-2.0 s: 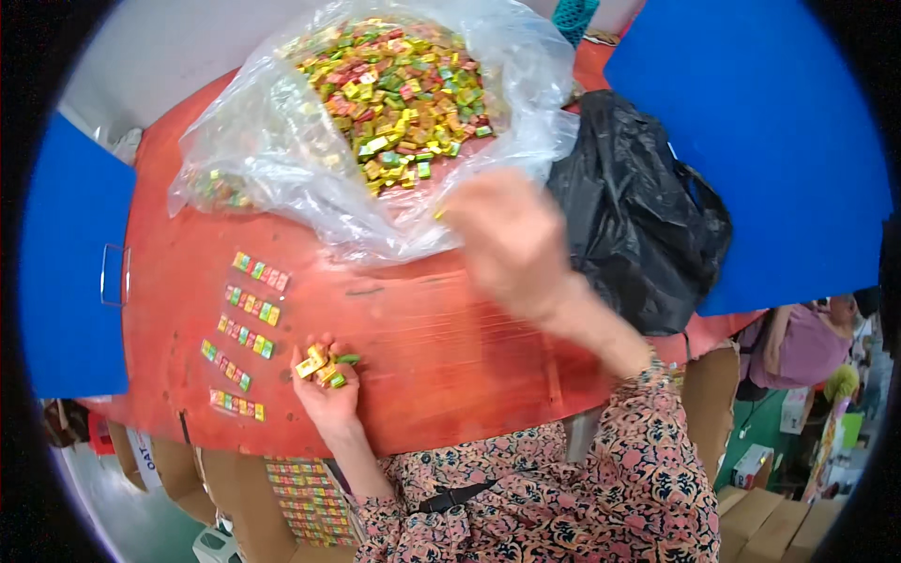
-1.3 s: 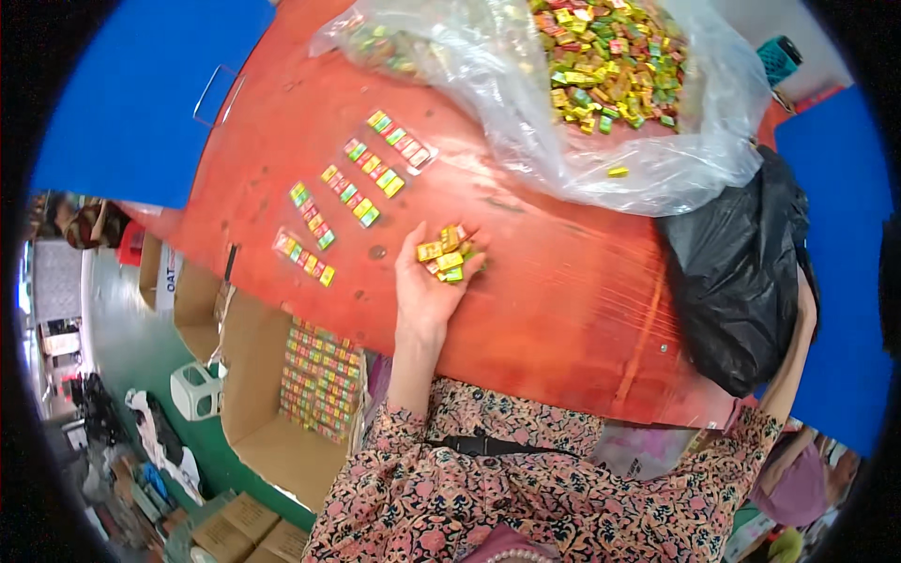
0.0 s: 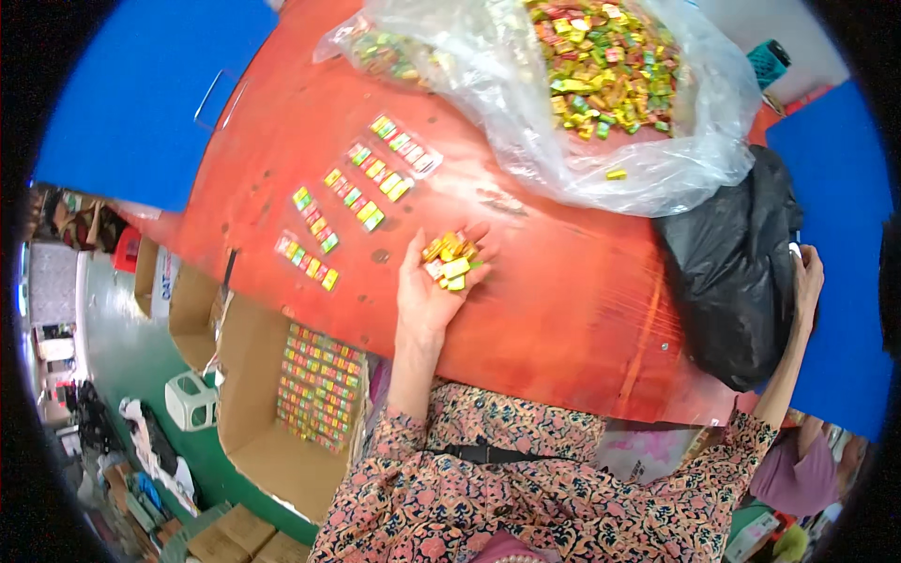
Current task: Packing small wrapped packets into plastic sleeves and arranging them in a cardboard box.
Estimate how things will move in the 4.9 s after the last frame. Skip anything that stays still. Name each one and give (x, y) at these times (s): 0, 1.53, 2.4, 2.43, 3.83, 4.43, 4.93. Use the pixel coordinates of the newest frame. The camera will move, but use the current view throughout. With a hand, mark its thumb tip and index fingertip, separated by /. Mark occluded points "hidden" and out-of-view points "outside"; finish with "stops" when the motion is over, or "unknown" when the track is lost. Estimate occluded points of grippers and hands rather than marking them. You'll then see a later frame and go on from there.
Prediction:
stack of empty plastic sleeves: (795, 253) (531, 301) (390, 311) (394, 309) (425, 284) stops
single empty clear plastic sleeve: hidden hidden (481, 257) (476, 259) hidden (490, 230) (490, 230)
plastic sleeve filled with packets: (404, 145) (404, 145) (404, 145) (404, 145) (372, 172) (380, 161) (380, 157)
left hand: (420, 231)/(464, 220) (513, 267)/(554, 278) (365, 298)/(395, 287) (374, 295)/(401, 285) (376, 228)/(368, 218) (371, 226)/(365, 213) (360, 218)/(355, 204)
right hand: (799, 249)/(800, 249) (566, 249)/(565, 236) (530, 246)/(532, 219) (523, 252)/(522, 219) (394, 170)/(404, 165) (393, 162)/(404, 170) (391, 158)/(398, 165)

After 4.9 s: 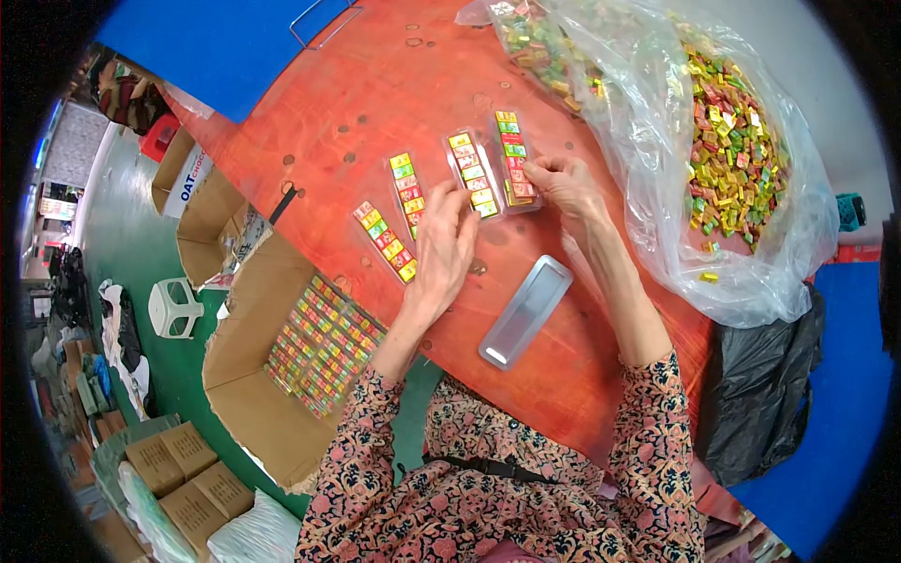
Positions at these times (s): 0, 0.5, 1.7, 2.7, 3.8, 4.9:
plastic sleeve filled with packets: (514, 159) (475, 167) (419, 181) (379, 238) (392, 236) (378, 225)
plastic sleeve filled with packets: (515, 165) (475, 171) (417, 187) (375, 243) (391, 241) (382, 229)
plastic sleeve filled with packets: (473, 176) (472, 176) (420, 189) (381, 243) (393, 241) (383, 228)
plastic sleeve filled with packets: (410, 194) (410, 194) (412, 191) (379, 244) (393, 243) (384, 230)
left hand: (470, 214)/(468, 196) (475, 200)/(465, 174) (401, 193)/(399, 176) (359, 247)/(355, 215) (423, 257)/(373, 222) (394, 259)/(361, 228)
right hand: (520, 163)/(523, 174) (496, 179)/(507, 177) (427, 190)/(432, 182) (372, 214)/(386, 200) (442, 223)/(429, 235) (448, 217)/(464, 187)

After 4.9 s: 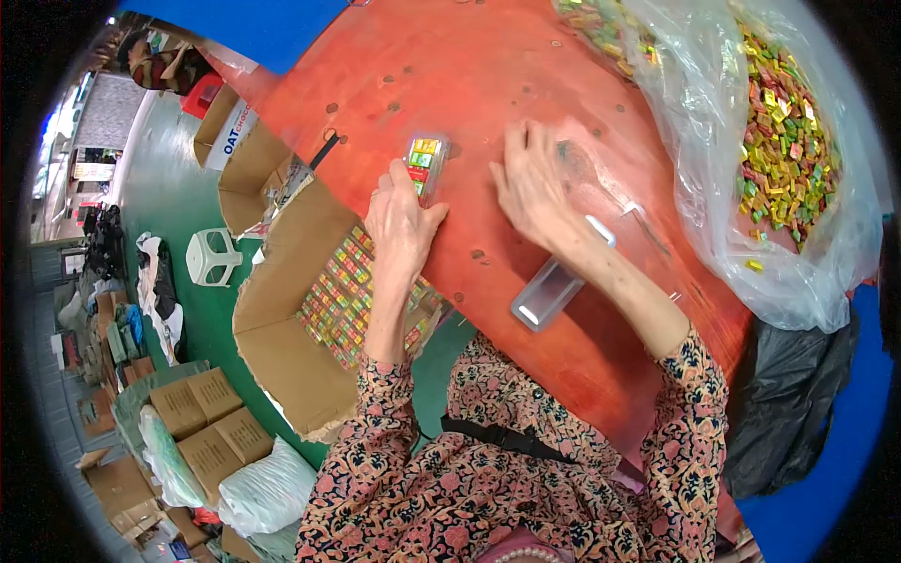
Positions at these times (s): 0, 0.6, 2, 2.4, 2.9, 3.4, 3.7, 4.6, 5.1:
plastic sleeve filled with packets: (421, 172) (384, 181) (327, 358) (341, 357) (351, 364) (350, 364) (342, 367) (348, 366) (349, 364)
plastic sleeve filled with packets: (424, 175) (387, 182) hidden hidden hidden hidden hidden hidden hidden
plastic sleeve filled with packets: (425, 176) (390, 182) hidden hidden hidden hidden hidden hidden hidden
plastic sleeve filled with packets: (427, 177) (393, 182) hidden hidden hidden hidden hidden hidden hidden
plastic sleeve filled with packets: (427, 180) (395, 184) (332, 356) (349, 353) (358, 359) (356, 359) (346, 365) (354, 362) (355, 361)
left hand: (435, 207)/(403, 175) (390, 217)/(367, 187) (339, 359)/(330, 362) (350, 358)/(343, 361) (358, 361)/(352, 364) (357, 360)/(354, 364) (354, 367)/(345, 376) (355, 365)/(350, 361) (355, 363)/(350, 360)
right hand: (493, 169)/(511, 140) (498, 157)/(509, 117) (557, 132)/(557, 94) unknown

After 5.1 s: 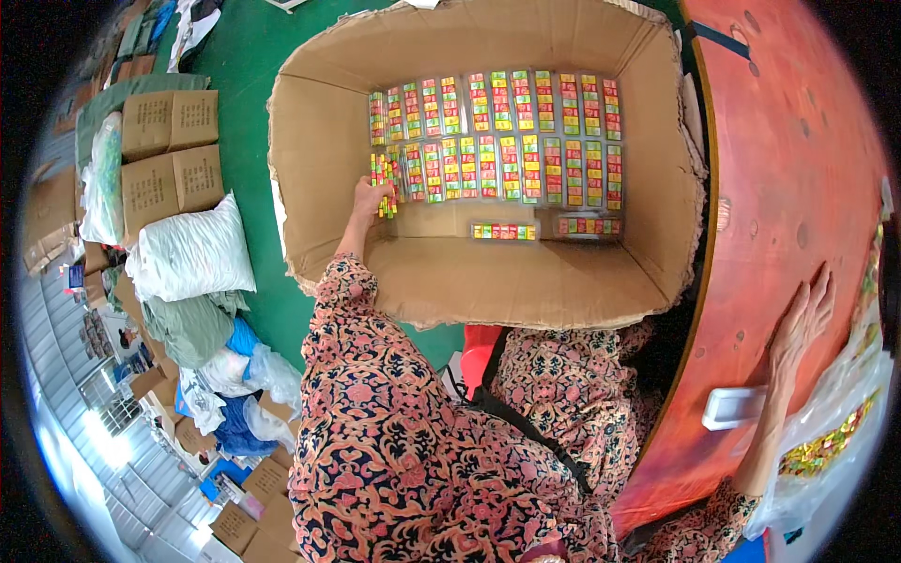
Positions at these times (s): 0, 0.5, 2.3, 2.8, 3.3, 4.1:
plastic sleeve filled with packets: (380, 186) (379, 183) (381, 202) (382, 202) (370, 204) (420, 221)
left hand: (389, 191)/(383, 181) (388, 186)/(381, 177) (400, 213)/(377, 207) (402, 215)/(382, 212) (385, 219)/(375, 217) (418, 226)/(427, 207)

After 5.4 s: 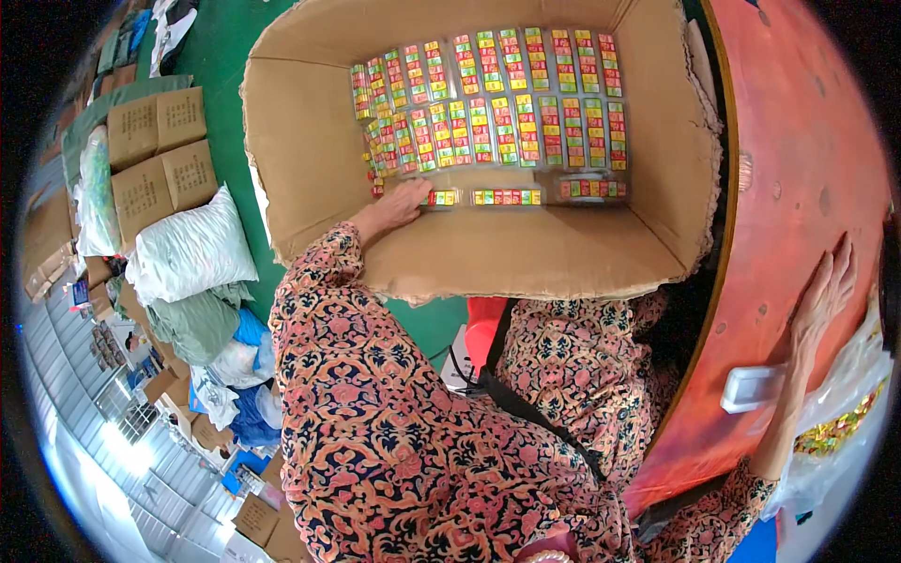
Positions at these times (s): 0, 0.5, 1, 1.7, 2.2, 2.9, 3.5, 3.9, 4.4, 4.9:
plastic sleeve filled with packets: (431, 198) (431, 198) (430, 199) (431, 201) (431, 196) (432, 197) (432, 196) (428, 197) (420, 188) (441, 142)
left hand: (416, 209)/(429, 190) (413, 203)/(423, 189) (421, 205)/(428, 191) (423, 198)/(428, 192) (402, 210)/(416, 183) (419, 207)/(431, 190) (431, 211)/(435, 188) (427, 212)/(429, 189) (419, 206)/(426, 176) (465, 164)/(480, 126)

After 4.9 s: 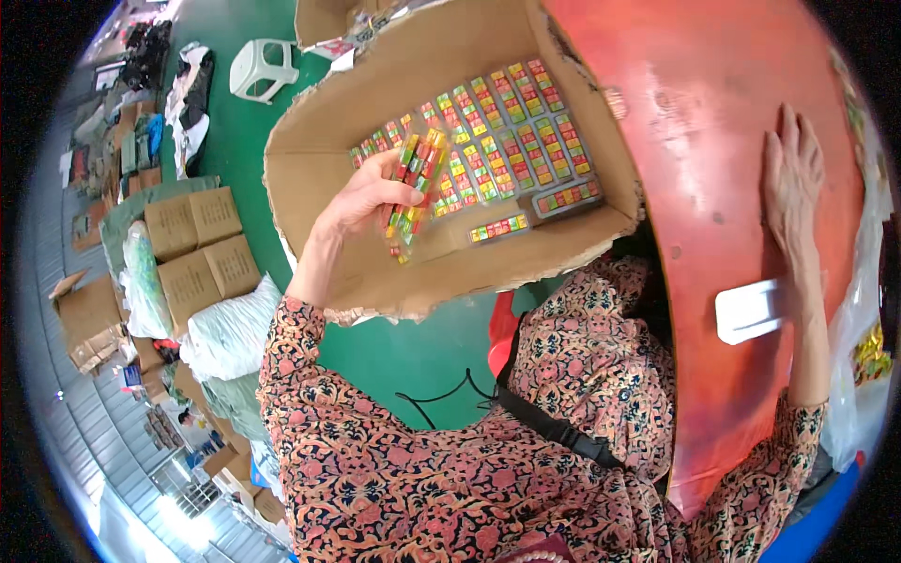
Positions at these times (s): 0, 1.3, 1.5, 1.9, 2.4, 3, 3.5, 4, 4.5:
plastic sleeve filled with packets: (401, 186) (681, 113) (676, 104) (686, 96) (667, 80) (669, 88) (690, 64) (710, 79) (710, 79)
plastic sleeve filled with packets: (414, 190) (687, 128) (682, 119) (684, 107) (669, 91) (672, 98) (687, 67) (709, 83) (709, 83)
plastic sleeve filled with packets: (420, 193) (688, 134) (683, 125) (685, 114) (672, 99) (676, 107) (687, 70) (709, 85) (709, 85)
plastic sleeve filled with packets: (427, 194) (703, 154) (700, 151) (695, 138) (689, 135) (715, 145) (722, 155) (720, 153) (726, 172)
left hand: (420, 196)/(430, 167) (724, 151)/(710, 125) (714, 135)/(708, 112) (722, 143)/(709, 105) (704, 120)/(693, 90) (703, 125)/(691, 94) (702, 87)/(700, 36) (700, 167)/(690, 150) (699, 184)/(687, 184)
right hand: (772, 139)/(780, 112) (750, 140)/(733, 100) (749, 138)/(735, 99) (743, 130)/(734, 105) (739, 130)/(734, 123) (755, 133)/(752, 138) (756, 148)/(763, 134) (765, 134)/(771, 132) (770, 143)/(767, 142)

